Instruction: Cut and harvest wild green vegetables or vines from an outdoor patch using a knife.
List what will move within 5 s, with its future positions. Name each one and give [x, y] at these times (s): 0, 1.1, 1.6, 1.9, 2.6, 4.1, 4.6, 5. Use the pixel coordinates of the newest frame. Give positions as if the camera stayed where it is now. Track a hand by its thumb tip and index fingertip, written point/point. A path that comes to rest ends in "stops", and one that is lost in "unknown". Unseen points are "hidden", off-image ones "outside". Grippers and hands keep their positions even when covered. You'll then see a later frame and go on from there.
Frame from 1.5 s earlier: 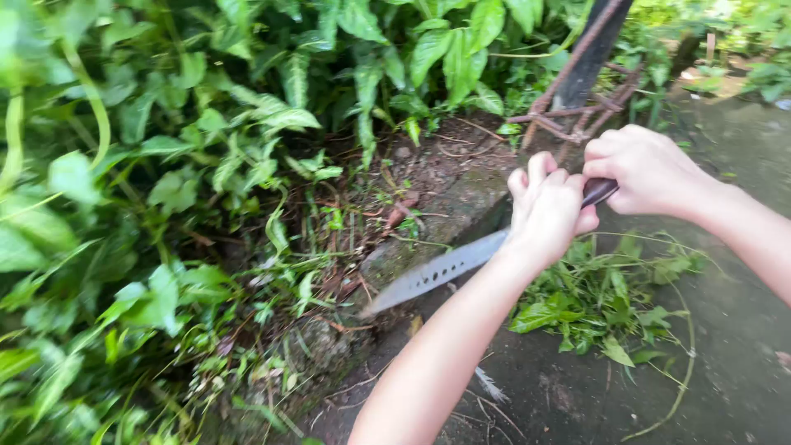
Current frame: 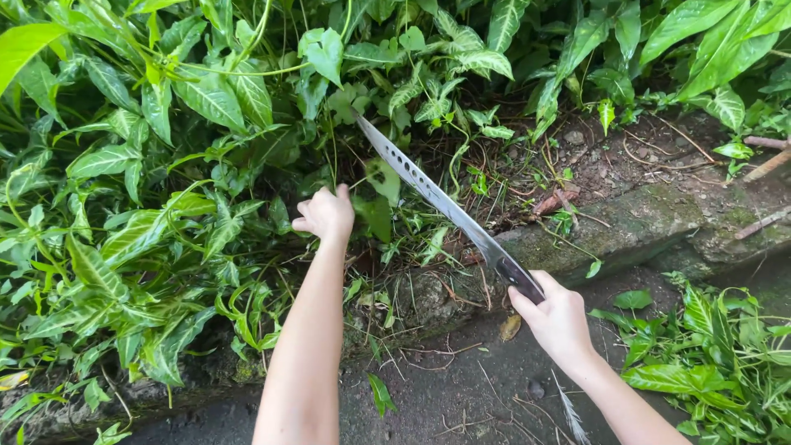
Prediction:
large knife with perforated blade and dark handle: [460, 220] [397, 211] [345, 188] [352, 201] [424, 245] [763, 303] [743, 311] [581, 274]
long green vine with heart-shaped leaves: [368, 180] [279, 181] [287, 180] [285, 184] [260, 212] [561, 300] [716, 381] hidden
left hand: [347, 187]/[331, 198] [285, 210]/[280, 220] [288, 217]/[283, 223] [288, 221]/[287, 227] [259, 255]/[255, 257] [633, 314]/[632, 306] [631, 313]/[627, 306] [490, 250]/[485, 250]
right hand: [512, 293]/[519, 282] [465, 261]/[478, 249] [393, 225]/[417, 222] [401, 237]/[421, 237] [500, 313]/[514, 308] outside outside [614, 374]/[610, 393]

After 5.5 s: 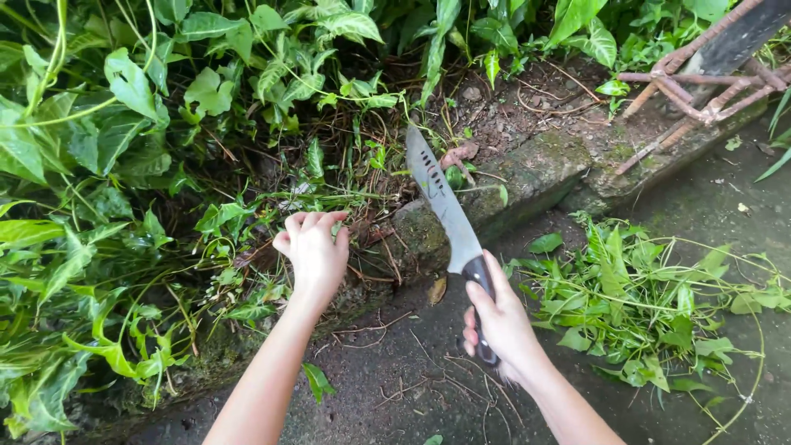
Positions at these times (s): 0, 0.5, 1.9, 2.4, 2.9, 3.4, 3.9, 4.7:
large knife with perforated blade and dark handle: [455, 227] [410, 220] [398, 222] [439, 216] [598, 140] [569, 142] [561, 101] [522, 105]
left hand: [344, 230]/[342, 218] [357, 218]/[355, 220] [422, 269]/[412, 300] [466, 280]/[462, 301] [441, 252]/[438, 240] [436, 218]/[433, 207] [425, 129]/[428, 120] [463, 125]/[441, 122]
right hand: [468, 286]/[481, 252] [417, 274]/[434, 236] [404, 276]/[406, 280] [456, 280]/[451, 280] [628, 238]/[643, 209] [568, 204]/[597, 162] [540, 146]/[546, 127] [487, 123]/[481, 116]

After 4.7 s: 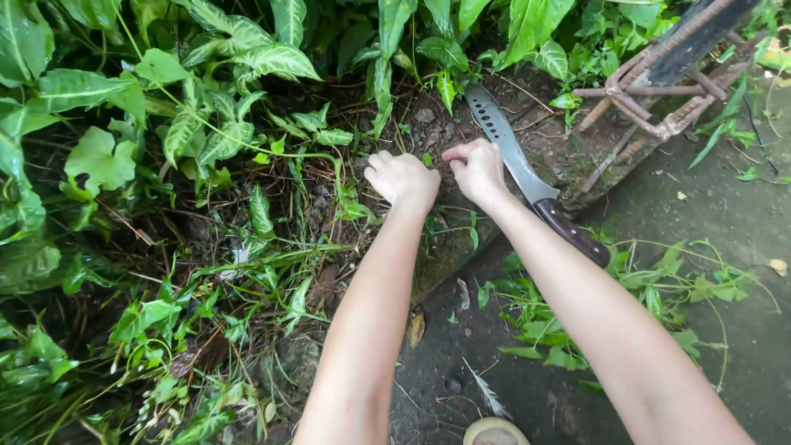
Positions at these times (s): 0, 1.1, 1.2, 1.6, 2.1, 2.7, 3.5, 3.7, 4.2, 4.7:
thin brown stem: hidden hidden hidden [389, 147] [399, 136] [467, 139] [499, 129] [448, 140] [443, 157] [404, 147]
left hand: [431, 172]/[405, 169] [341, 182]/[337, 183] [344, 183]/[339, 183] [356, 189]/[351, 187] [364, 181]/[362, 177] [460, 190]/[458, 186] [464, 124]/[454, 123] [436, 135]/[429, 138] [418, 150]/[423, 148] [398, 142]/[405, 155]
right hand: [454, 163]/[447, 156] [355, 183]/[357, 177] [356, 181]/[357, 178] [366, 184]/[374, 189] [380, 173]/[382, 172] [479, 179]/[473, 176] [517, 105]/[504, 112] [483, 113]/[470, 122] [467, 130]/[459, 140] [424, 146]/[413, 149]

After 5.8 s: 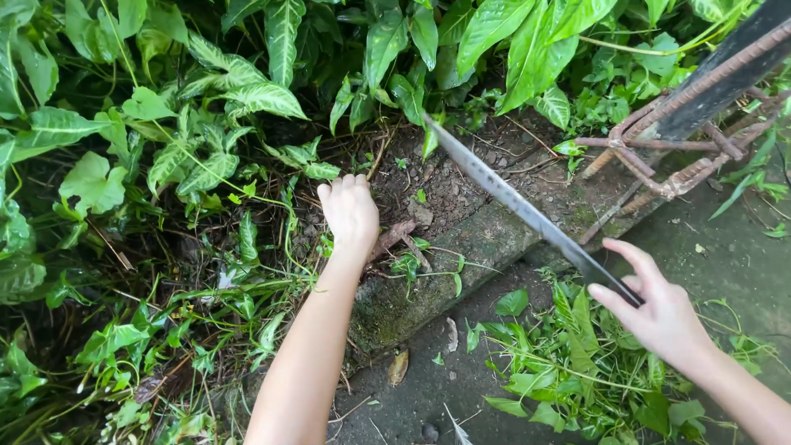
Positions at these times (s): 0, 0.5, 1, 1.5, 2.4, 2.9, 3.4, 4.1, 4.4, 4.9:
large knife with perforated blade and dark handle: [544, 225] [438, 185] [442, 219] [483, 191] [471, 190] stops
thin brown stem: [374, 167] [365, 171] [319, 213] [437, 224] hidden hidden hidden hidden hidden hidden
small green leafy sprig: [407, 265] [407, 265] [407, 265] [407, 265] [407, 265] [407, 265] [374, 256] [376, 230] [409, 217] [594, 309]
left hand: [360, 189]/[362, 188] [357, 199]/[359, 195] [302, 234]/[306, 230] [425, 233]/[429, 217] [489, 282]/[488, 274] [397, 279]/[391, 264] [362, 253]/[363, 251] [271, 179]/[276, 181] [390, 220]/[389, 219] [568, 324]/[570, 308]
right hand: [594, 294]/[618, 252] [471, 221]/[455, 185] [478, 262]/[469, 225] [537, 220]/[535, 189] [522, 306]/[523, 287] [438, 274]/[440, 271] [377, 237]/[381, 234] [340, 239]/[342, 227] [422, 207]/[422, 188] [601, 314]/[609, 311]

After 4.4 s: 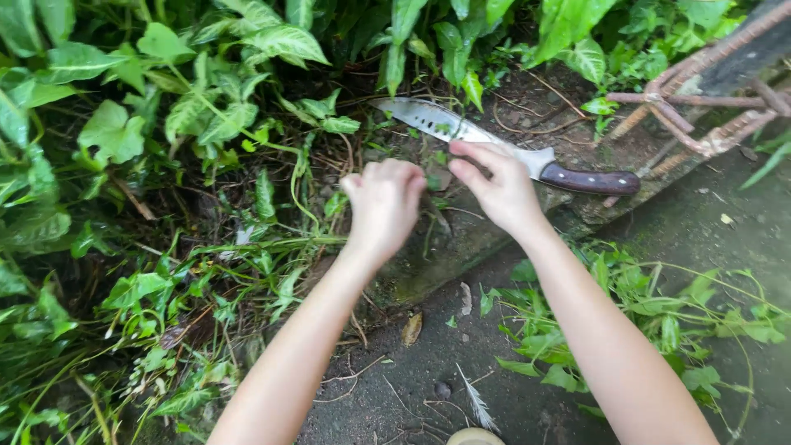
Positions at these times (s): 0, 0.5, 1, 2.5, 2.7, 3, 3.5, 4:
large knife with perforated blade and dark handle: [513, 155] [513, 155] [513, 155] [513, 155] [513, 155] [513, 155] [496, 156] [496, 156]
small green leafy sprig: [439, 179] [624, 280] hidden hidden hidden hidden hidden hidden
small bunch of yellowish weed stalks: hidden hidden hidden [336, 202] [322, 212] [324, 225] [343, 185] [315, 191]
left hand: [421, 180]/[419, 180] [600, 293]/[602, 277] [346, 200]/[345, 190] [335, 207]/[334, 203] [325, 199]/[320, 197] [331, 191]/[325, 206] [343, 191]/[335, 193] [307, 202]/[307, 201]
right hand: [454, 168]/[454, 149] [631, 285]/[639, 283] [397, 215]/[392, 200] [350, 204]/[346, 197] [341, 209]/[340, 204] [330, 217]/[328, 213] [541, 192]/[534, 163] [535, 192]/[543, 155]

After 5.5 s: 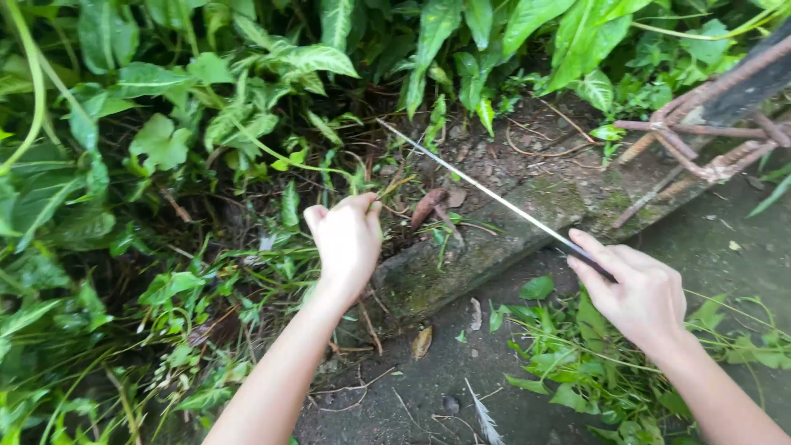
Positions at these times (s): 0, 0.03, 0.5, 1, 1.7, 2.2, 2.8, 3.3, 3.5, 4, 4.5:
large knife with perforated blade and dark handle: [507, 205] [513, 202] [541, 191] [522, 188] stops
small bunch of yellowish weed stalks: [389, 192] [399, 191] [545, 227] [662, 288] hidden hidden hidden hidden hidden hidden hidden
handful of small green weeds: hidden hidden hidden hidden [417, 213] [410, 206] [415, 172] [632, 309] [621, 294] hidden hidden
left hand: [376, 203]/[373, 202] [386, 204]/[384, 202] [533, 233]/[540, 228] [647, 316]/[650, 298] [412, 221]/[408, 218] [404, 215]/[397, 214] [407, 166]/[408, 165] [607, 317]/[621, 305] [596, 327]/[607, 313] [449, 205]/[455, 196] [439, 201]/[439, 186]
right hand: [573, 264]/[575, 232] [575, 259]/[576, 228] [610, 247]/[617, 215] [665, 323]/[678, 288] [436, 226]/[437, 213] [411, 221]/[415, 219] [420, 174]/[421, 172] [640, 324]/[655, 320] [624, 297]/[630, 288] [478, 223]/[475, 203] [500, 166]/[505, 168]

